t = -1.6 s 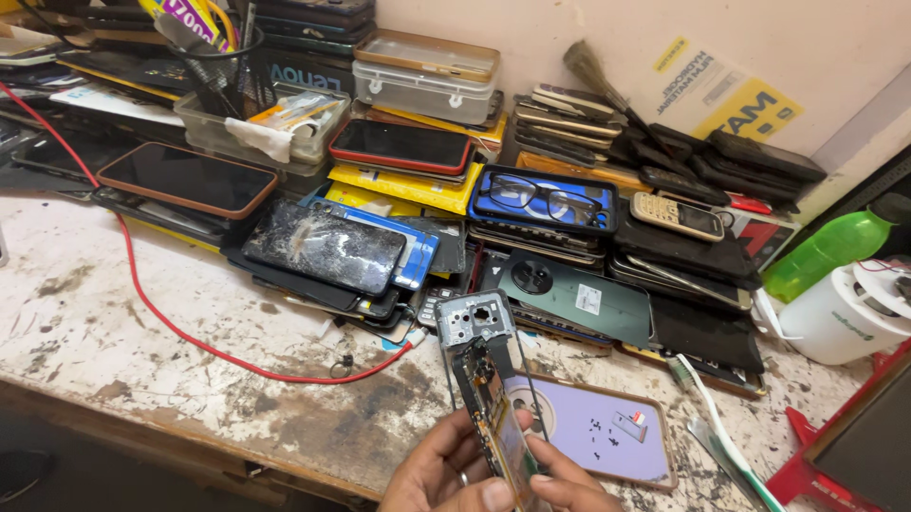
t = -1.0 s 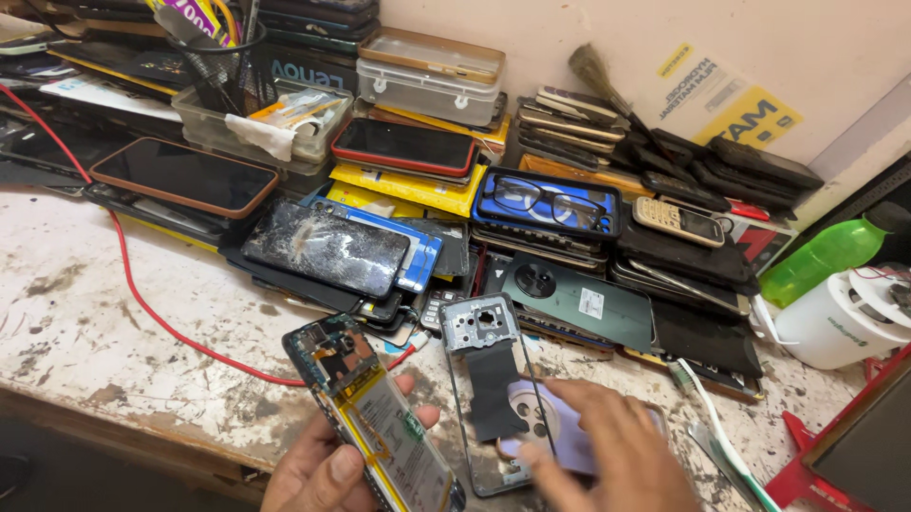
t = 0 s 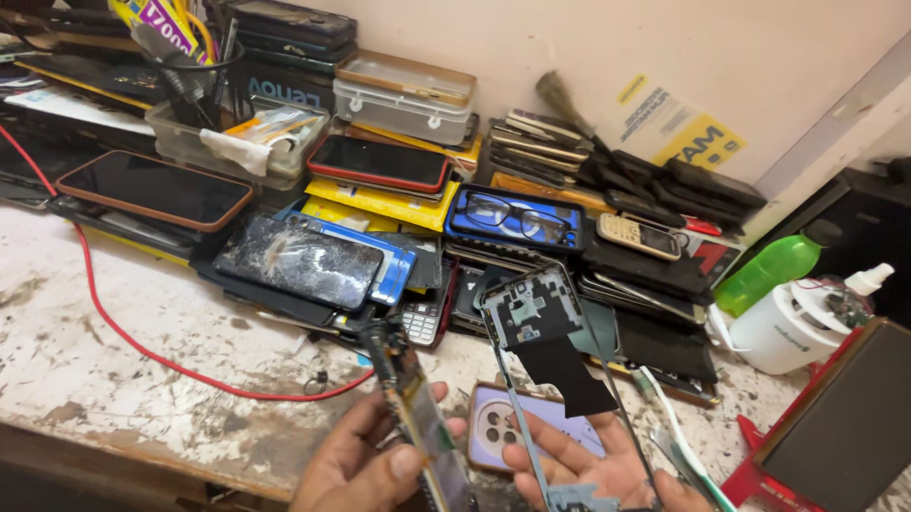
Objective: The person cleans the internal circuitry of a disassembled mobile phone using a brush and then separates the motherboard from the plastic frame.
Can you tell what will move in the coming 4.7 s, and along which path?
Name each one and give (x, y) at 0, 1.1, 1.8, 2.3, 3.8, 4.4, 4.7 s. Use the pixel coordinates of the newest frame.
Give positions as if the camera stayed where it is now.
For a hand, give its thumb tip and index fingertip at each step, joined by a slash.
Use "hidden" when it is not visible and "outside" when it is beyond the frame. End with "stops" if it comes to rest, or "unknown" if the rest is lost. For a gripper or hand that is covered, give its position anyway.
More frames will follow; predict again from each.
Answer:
opened phone body with battery and motherboard: (421, 434) (498, 420) (493, 419) (499, 421) (510, 421) (504, 420) (515, 420)
grey plastic phone frame with black sheet: (565, 391) (512, 409) (502, 415) (508, 416) (514, 417) (507, 416) (520, 416)
left hand: (404, 452)/(410, 370) (497, 464)/(484, 377) (497, 455)/(475, 377) (501, 454)/(479, 373) (496, 453)/(486, 379) (494, 463)/(481, 375) (508, 467)/(487, 380)
right hand: (656, 449)/(574, 394) (533, 468)/(527, 416) (523, 451)/(512, 416) (529, 452)/(511, 426) (536, 449)/(531, 416) (527, 480)/(520, 442) (539, 470)/(526, 423)

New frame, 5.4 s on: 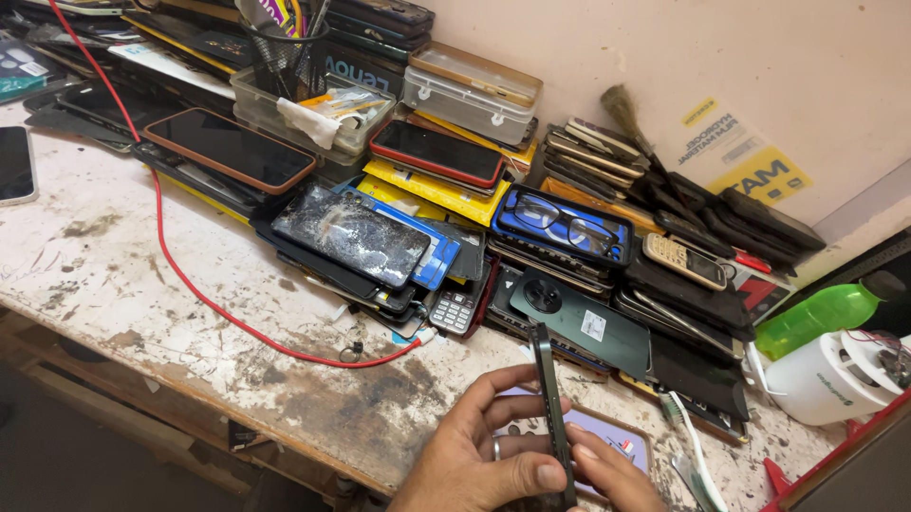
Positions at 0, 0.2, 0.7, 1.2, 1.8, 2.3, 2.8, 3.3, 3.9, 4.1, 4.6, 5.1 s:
opened phone body with battery and motherboard: (552, 420) (552, 418) (558, 432) (562, 428) (569, 431) (569, 431) (575, 433) (579, 445) (584, 452) (587, 454) (592, 455) (591, 440)
grey plastic phone frame with black sheet: (557, 418) (556, 417) (562, 429) (567, 426) (573, 428) (574, 427) (580, 429) (584, 441) (589, 449) (592, 450) (598, 452) (596, 437)
left hand: (550, 467)/(537, 374) (551, 466)/(532, 369) (558, 439)/(518, 352) (555, 427)/(518, 346) (560, 438)/(523, 343) (568, 452)/(529, 340) (581, 451)/(531, 344) (585, 463)/(533, 348) (586, 470)/(535, 353) (590, 472)/(538, 355) (592, 460)/(541, 351) (591, 454)/(545, 342)
right hand: (586, 445)/(562, 423) (574, 498)/(575, 448) (571, 483)/(587, 448) (584, 478)/(611, 459) (615, 482)/(622, 461) (601, 488)/(610, 458) (624, 494)/(617, 473) (621, 492)/(619, 485) (632, 497)/(622, 489) (626, 503)/(624, 496) (634, 492)/(623, 478) (622, 493)/(620, 464)

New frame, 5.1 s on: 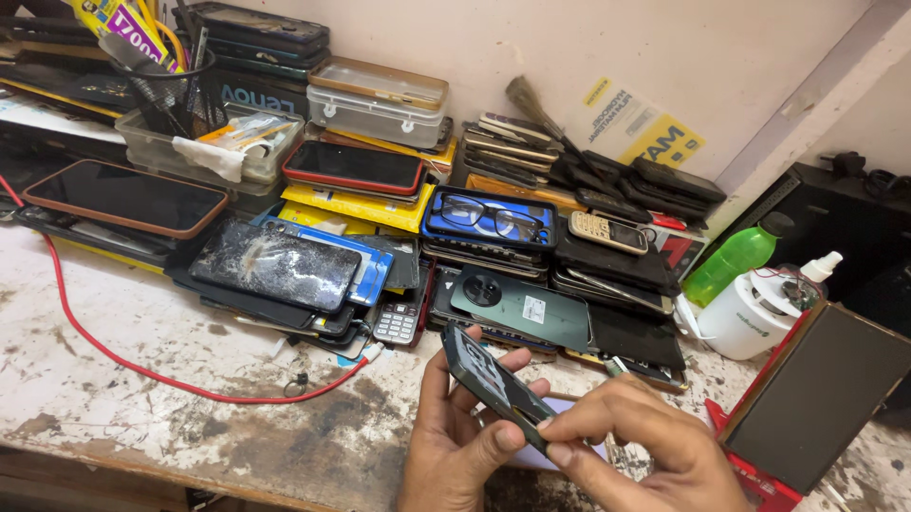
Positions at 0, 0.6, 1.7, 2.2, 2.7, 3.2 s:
opened phone body with battery and motherboard: (522, 415) (517, 416) (539, 407) (524, 402) (510, 406) (492, 418)
grey plastic phone frame with black sheet: (527, 411) (521, 408) (536, 401) (522, 398) (508, 402) (489, 414)
left hand: (516, 429)/(472, 333) (471, 379)/(457, 328) (460, 376)/(478, 349) (443, 374)/(460, 354) (430, 377)/(450, 351) (425, 380)/(439, 360)
right hand: (558, 457)/(552, 431) (638, 504)/(639, 467) (576, 491)/(578, 477) (595, 499)/(615, 466) (585, 470)/(579, 446) (579, 472)/(563, 460)

